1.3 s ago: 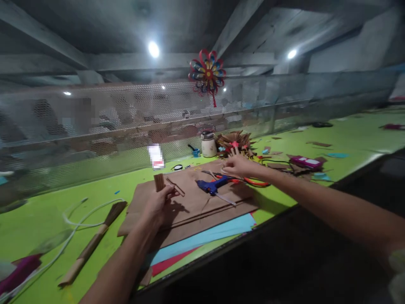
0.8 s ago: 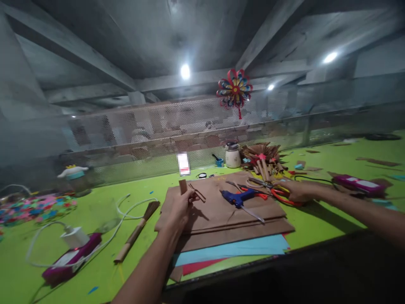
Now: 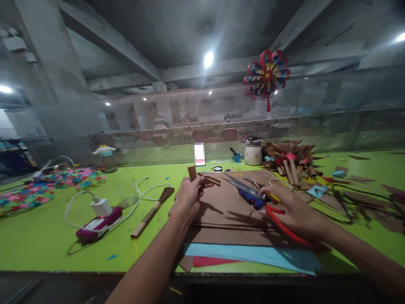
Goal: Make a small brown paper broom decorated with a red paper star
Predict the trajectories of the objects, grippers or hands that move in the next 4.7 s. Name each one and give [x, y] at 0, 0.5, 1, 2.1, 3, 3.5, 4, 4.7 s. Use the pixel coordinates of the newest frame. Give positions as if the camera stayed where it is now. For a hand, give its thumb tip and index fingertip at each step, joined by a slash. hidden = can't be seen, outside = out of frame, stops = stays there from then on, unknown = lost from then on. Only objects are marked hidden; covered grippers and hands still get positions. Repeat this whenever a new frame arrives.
scissors with red and yellow handles: [267, 203] [258, 204] [257, 206] [257, 205] [257, 207] [254, 207] stops
small pleated brown paper piece: [211, 178] [210, 180] [212, 181] [212, 180] [213, 182] [213, 183] stops
short brown paper roll: [192, 174] [196, 175] [198, 175] [197, 176] [198, 175] [200, 176] stops
left hand: [206, 178]/[205, 179] [210, 179]/[208, 179] [210, 180]/[207, 179] [212, 181]/[208, 179] [213, 182]/[210, 182] [213, 182]/[210, 182] [214, 182]/[213, 183] [216, 182]/[215, 184]
right hand: [267, 210]/[261, 196] [257, 213]/[254, 197] [256, 214]/[254, 200] [257, 212]/[253, 198] [258, 214]/[253, 198] stops

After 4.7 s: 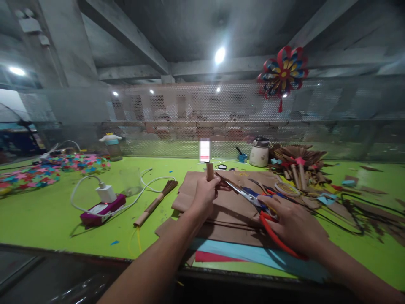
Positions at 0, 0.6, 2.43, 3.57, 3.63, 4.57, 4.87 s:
scissors with red and yellow handles: [261, 208] [258, 207] [272, 204] [272, 166] [276, 165] [272, 168] [270, 169]
small pleated brown paper piece: [223, 181] [223, 181] [224, 185] [243, 183] [245, 182] [245, 182] [243, 186]
short brown paper roll: [209, 172] [210, 172] [213, 172] hidden hidden [230, 185] [228, 184]
left hand: [223, 179]/[221, 180] [223, 178]/[220, 180] [222, 181]/[221, 180] [243, 202]/[240, 202] [237, 195]/[234, 192] [248, 194]/[238, 197] [246, 192]/[239, 197]
right hand: [261, 215]/[258, 199] [262, 212]/[255, 199] [267, 198]/[264, 203] [257, 170]/[255, 163] [260, 169]/[258, 163] unknown

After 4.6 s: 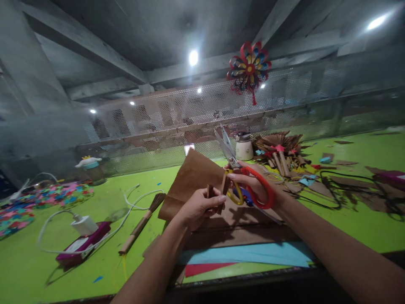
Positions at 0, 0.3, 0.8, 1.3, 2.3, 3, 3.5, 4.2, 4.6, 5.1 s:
scissors with red and yellow handles: [242, 169] [240, 171] [241, 170] [241, 171] [242, 169] [257, 166] [303, 189] [314, 201] stops
left hand: [226, 198]/[220, 202] [225, 196]/[221, 202] [224, 195]/[226, 202] [222, 191]/[225, 199] [221, 191]/[228, 198] [217, 193]/[217, 195] [218, 194]/[219, 198] [227, 198]/[221, 198] [226, 191]/[225, 200] [219, 185]/[220, 192]

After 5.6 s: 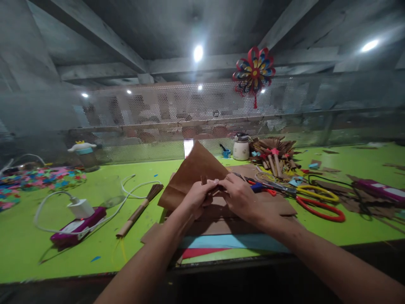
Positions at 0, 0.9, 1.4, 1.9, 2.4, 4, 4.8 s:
scissors with red and yellow handles: [300, 195] [300, 195] [300, 195] [300, 195] [300, 195] hidden [239, 200]
small pleated brown paper piece: [218, 187] [232, 185] [226, 190] [234, 189] [239, 204] [211, 168] [210, 163]
short brown paper roll: [204, 181] [209, 183] [204, 180] [212, 186] hidden [191, 176] [186, 175]
left hand: [219, 181]/[217, 190] [226, 185]/[221, 193] [219, 183]/[214, 189] [227, 194]/[222, 199] [240, 197]/[234, 204] [205, 171]/[206, 172] [204, 168]/[207, 165]
right hand: [223, 189]/[218, 189] [232, 188]/[231, 191] [231, 195]/[234, 200] [240, 183]/[240, 185] [237, 198]/[239, 199] unknown

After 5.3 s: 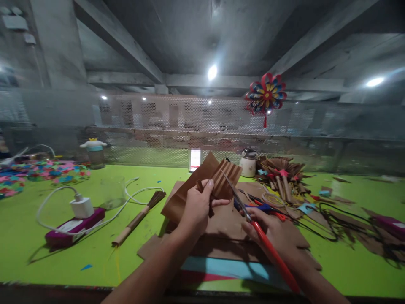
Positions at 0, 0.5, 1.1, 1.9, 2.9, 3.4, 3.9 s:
scissors with red and yellow handles: [253, 222] [252, 223] [249, 221] [249, 216] [248, 218] [257, 213] hidden
small pleated brown paper piece: [225, 179] [223, 180] [226, 183] [230, 188] [228, 188] [222, 188] [230, 195]
short brown paper roll: [199, 187] [199, 187] [201, 189] [207, 193] [205, 193] [201, 188] [213, 192]
left hand: [218, 182]/[219, 186] [217, 182]/[218, 188] [220, 184]/[221, 189] [226, 188]/[230, 194] [222, 189]/[230, 198] [216, 186]/[214, 195] [228, 192]/[226, 202]
right hand: [243, 224]/[241, 216] [241, 226]/[241, 220] [240, 222]/[239, 221] [242, 218]/[236, 217] [237, 221]/[234, 220] [249, 213]/[250, 209] unknown

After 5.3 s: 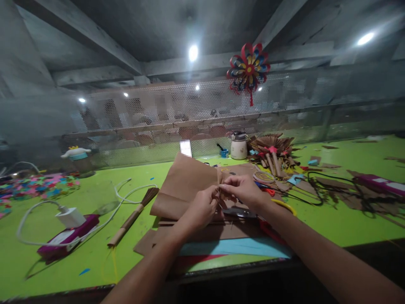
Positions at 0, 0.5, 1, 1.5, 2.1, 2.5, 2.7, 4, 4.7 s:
small pleated brown paper piece: [219, 181] [221, 184] [220, 185] [222, 184] [226, 180] [227, 180] [225, 180] [229, 183] [225, 184]
short brown paper roll: hidden hidden hidden [214, 194] [212, 190] [211, 189] [210, 188] [210, 188] [214, 199]
left hand: [223, 197]/[229, 198] [225, 194]/[232, 199] [224, 193]/[229, 197] [228, 197]/[233, 203] [229, 193]/[228, 200] [224, 192]/[225, 200] [222, 192]/[223, 202] [212, 179]/[225, 185] [222, 191]/[222, 196]

